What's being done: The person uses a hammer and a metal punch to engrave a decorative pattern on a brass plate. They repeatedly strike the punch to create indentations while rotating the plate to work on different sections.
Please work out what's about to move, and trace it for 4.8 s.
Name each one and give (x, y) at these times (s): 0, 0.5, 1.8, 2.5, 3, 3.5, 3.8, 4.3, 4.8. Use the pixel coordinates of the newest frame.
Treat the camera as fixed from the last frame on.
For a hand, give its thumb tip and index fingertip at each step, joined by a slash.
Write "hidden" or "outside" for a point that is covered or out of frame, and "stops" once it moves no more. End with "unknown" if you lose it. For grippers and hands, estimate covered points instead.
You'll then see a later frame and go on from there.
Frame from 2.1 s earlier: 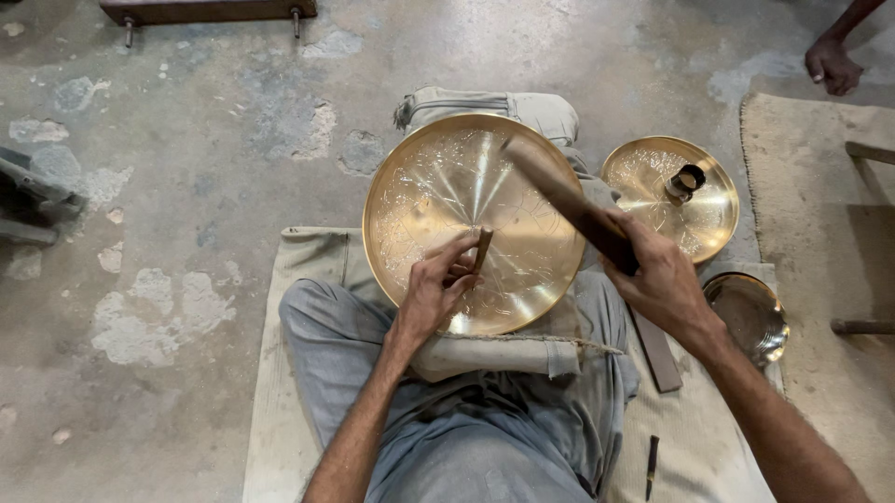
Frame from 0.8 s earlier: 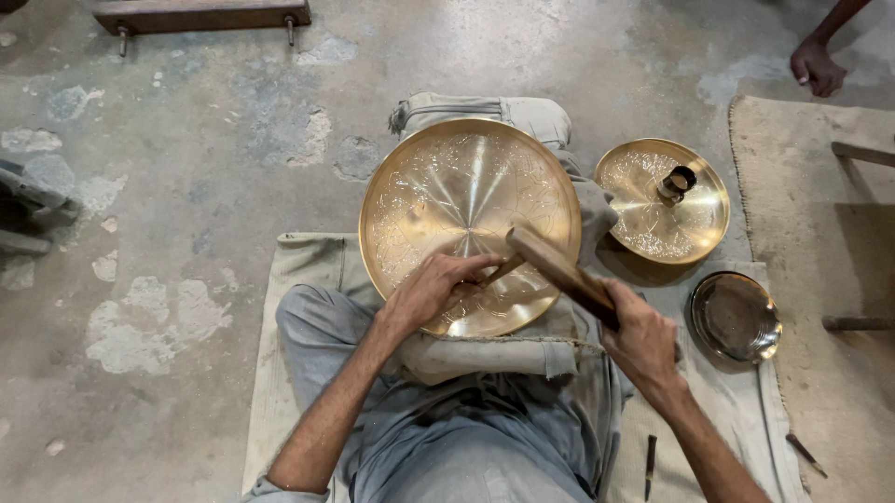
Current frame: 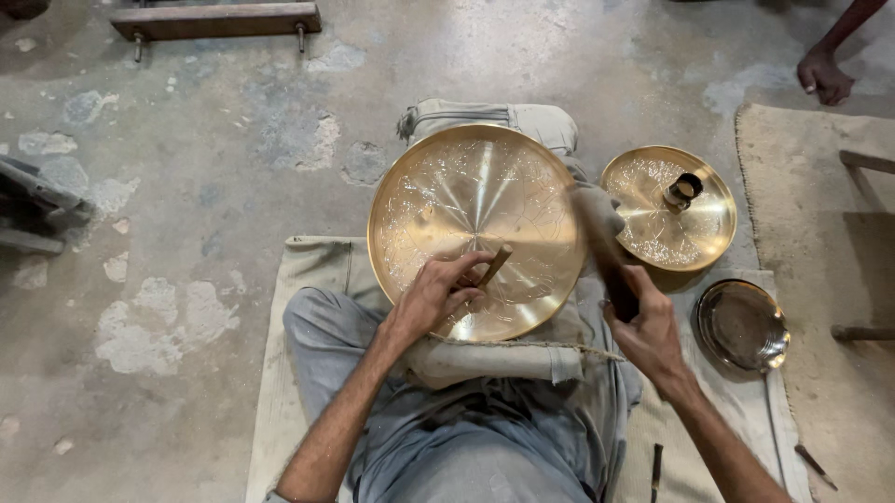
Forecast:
wooden mallet stick: (608, 263) (595, 261) (590, 244) (561, 219) (587, 232) (590, 230) (570, 221) (565, 223) (601, 253)
metal punch: (492, 268) (480, 259) (488, 261) (455, 262) (463, 257) (467, 262) (457, 259) (464, 257) (496, 264)
left hand: (482, 296)/(493, 256) (478, 282)/(483, 244) (481, 284)/(491, 248) (469, 280)/(455, 253) (473, 273)/(464, 239) (473, 279)/(466, 241) (473, 279)/(457, 246) (476, 279)/(465, 247) (483, 291)/(496, 248)
right hand: (608, 303)/(614, 272) (607, 307)/(613, 256) (603, 286)/(605, 224) (577, 230)/(545, 195) (611, 247)/(570, 212) (612, 240)/(562, 214) (579, 226)/(544, 197) (586, 235)/(552, 197) (611, 296)/(621, 234)

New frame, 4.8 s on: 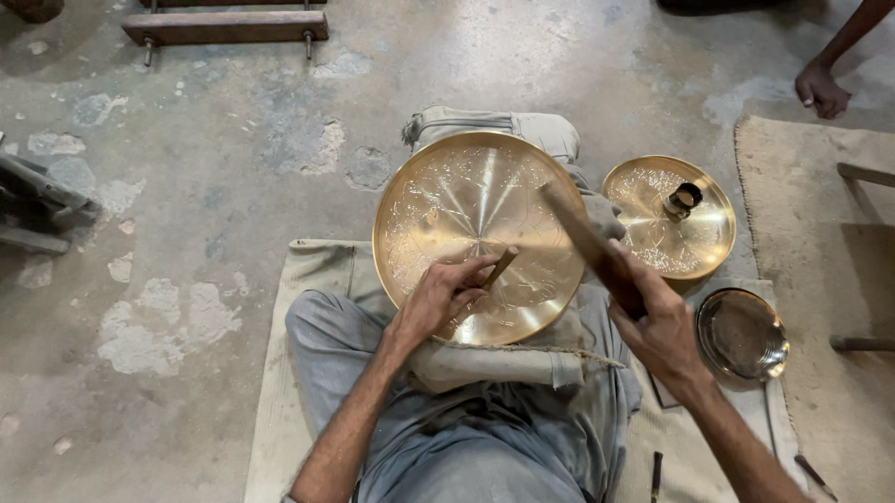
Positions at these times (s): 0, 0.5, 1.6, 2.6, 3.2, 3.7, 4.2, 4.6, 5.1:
wooden mallet stick: (601, 260) (602, 280) (595, 300) (586, 230) (583, 254) (589, 245) (599, 286) (604, 299) (578, 259)
metal punch: (498, 270) (481, 250) (507, 276) (474, 257) (484, 257) (491, 262) (502, 269) (484, 262) (464, 261)
left hand: (485, 297)/(498, 254) (480, 272)/(484, 238) (487, 292)/(512, 270) (477, 279)/(474, 244) (479, 281)/(486, 247) (481, 285)/(491, 248) (484, 290)/(504, 259) (479, 281)/(495, 251) (475, 281)/(463, 247)
right hand: (611, 302)/(622, 242) (633, 321)/(618, 260) (610, 329)/(611, 279) (605, 265)/(602, 205) (608, 288)/(593, 232) (607, 287)/(601, 229) (606, 320)/(602, 268) (620, 335)/(626, 292) (612, 290)/(590, 242)

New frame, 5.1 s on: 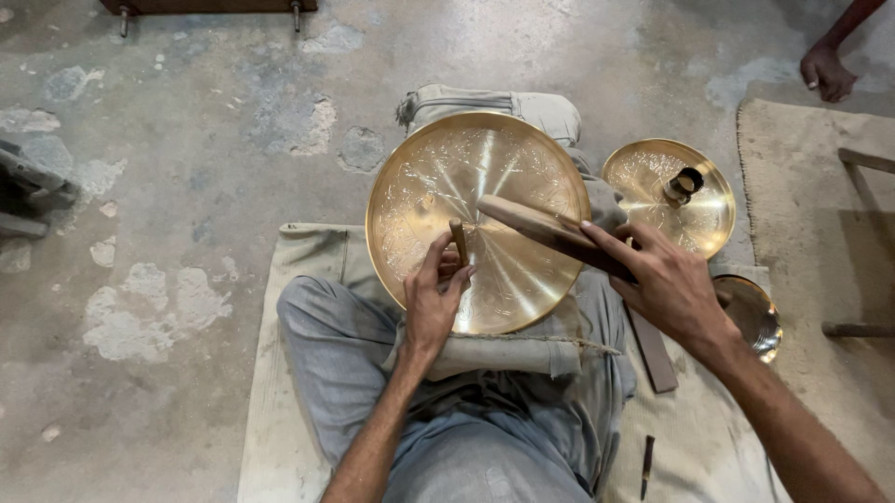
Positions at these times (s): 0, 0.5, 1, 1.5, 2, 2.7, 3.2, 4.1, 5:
wooden mallet stick: (576, 245) (595, 215) (568, 209) (569, 207) (579, 212) (589, 221) (567, 202) (571, 228) (602, 254)
metal punch: (460, 246) (456, 249) (444, 259) (459, 251) (481, 245) (472, 244) (468, 244) (450, 254) (496, 266)
left hand: (471, 267)/(459, 232) (470, 267)/(456, 237) (467, 268)/(446, 252) (475, 264)/(461, 243) (481, 271)/(481, 231) (478, 265)/(475, 227) (476, 265)/(471, 226) (462, 260)/(455, 242) (500, 294)/(495, 255)
right hand: (610, 276)/(589, 227) (603, 219)/(555, 196) (566, 217)/(518, 192) (577, 220)/(544, 186) (603, 252)/(598, 197) (603, 249)/(593, 198) (593, 234)/(581, 181) (584, 237)/(546, 211) (607, 305)/(621, 247)

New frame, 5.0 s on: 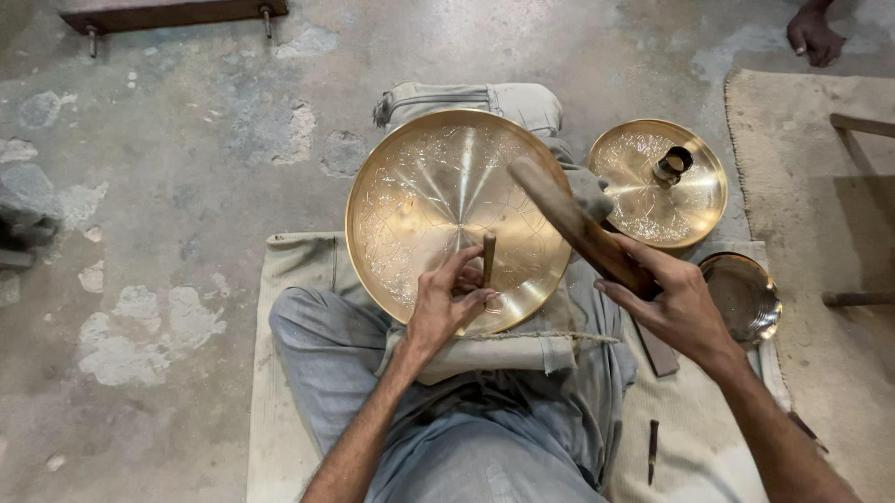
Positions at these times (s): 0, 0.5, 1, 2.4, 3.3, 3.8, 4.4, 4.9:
wooden mallet stick: (593, 242) (595, 243) (598, 260) (631, 305) (566, 180) (538, 194) (533, 190) (530, 192)
metal punch: (488, 261) (491, 261) (505, 272) (519, 278) (470, 264) (453, 274) stops
left hand: (494, 289)/(486, 250) (498, 293)/(489, 248) (501, 298)/(509, 259) (504, 302)/(527, 266) (483, 290)/(463, 252) (479, 290)/(449, 274) stops
right hand: (601, 293)/(612, 233) (626, 268)/(586, 226) (629, 291)/(604, 240) (638, 330)/(636, 283) (597, 222)/(577, 166) (563, 199)/(521, 173) (568, 209)/(528, 173) (566, 212)/(522, 167)

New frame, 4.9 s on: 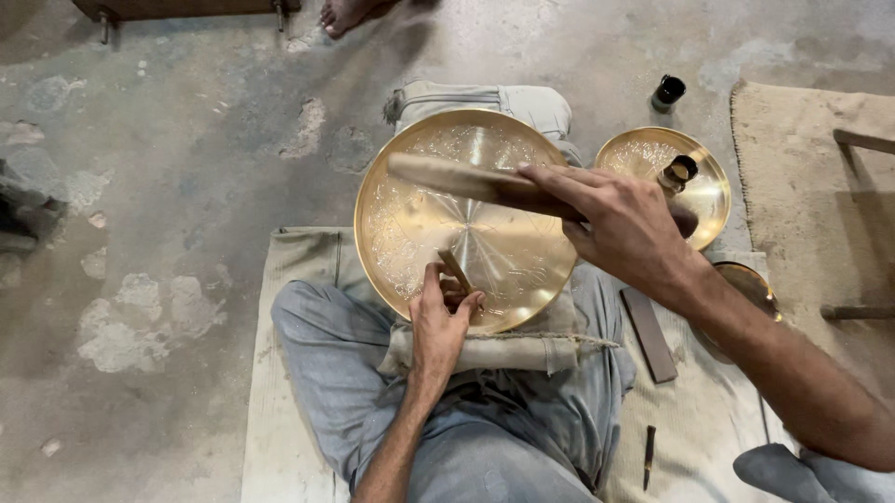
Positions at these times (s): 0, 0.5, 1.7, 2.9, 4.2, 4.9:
wooden mallet stick: (537, 194) (578, 235) (627, 304) (628, 311) (629, 334) (633, 284)
metal punch: (457, 272) (478, 265) (511, 279) (522, 295) (514, 288) (515, 292)
left hand: (481, 292)/(456, 270) (489, 296)/(478, 260) (498, 311)/(516, 267) (497, 318)/(526, 284) (497, 306)/(520, 283) (495, 317)/(517, 284)
right hand: (572, 215)/(530, 169) (613, 261)/(585, 222) (639, 334)/(638, 280) (634, 341)/(646, 290) (639, 357)/(637, 310) (637, 316)/(650, 271)

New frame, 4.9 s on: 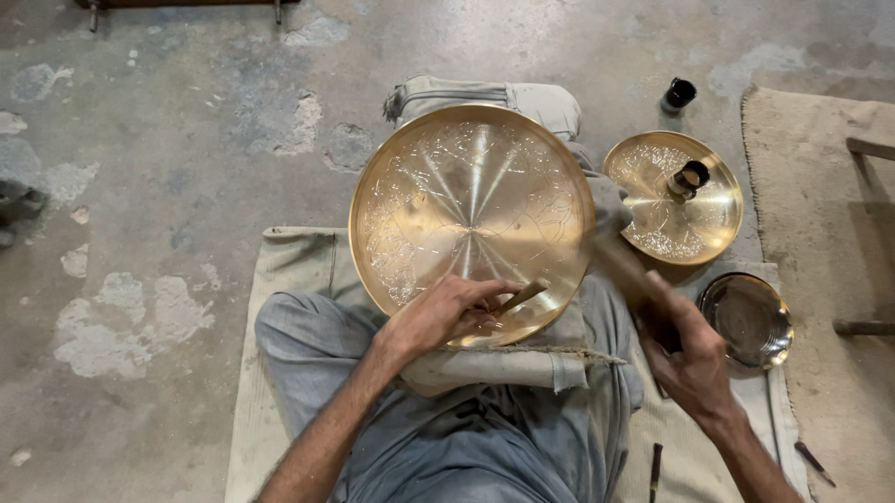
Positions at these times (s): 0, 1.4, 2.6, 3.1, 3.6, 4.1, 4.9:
wooden mallet stick: (640, 293) (585, 212) (600, 212) (623, 264) (609, 333) (613, 370) (623, 316)
metal punch: (517, 299) (452, 278) (472, 273) (490, 269) (519, 305) (523, 321) (471, 276)
left hand: (496, 325)/(520, 291) (478, 305)/(450, 277) (487, 306)/(463, 255) (491, 299)/(492, 258) (494, 325)/(525, 290) (493, 336)/(525, 311) (476, 312)/(472, 263)
right hand: (644, 327)/(659, 281) (587, 207)/(531, 202) (606, 215)/(554, 189) (656, 298)/(646, 248) (617, 377)/(632, 326) (616, 397)/(630, 362) (632, 371)/(643, 314)

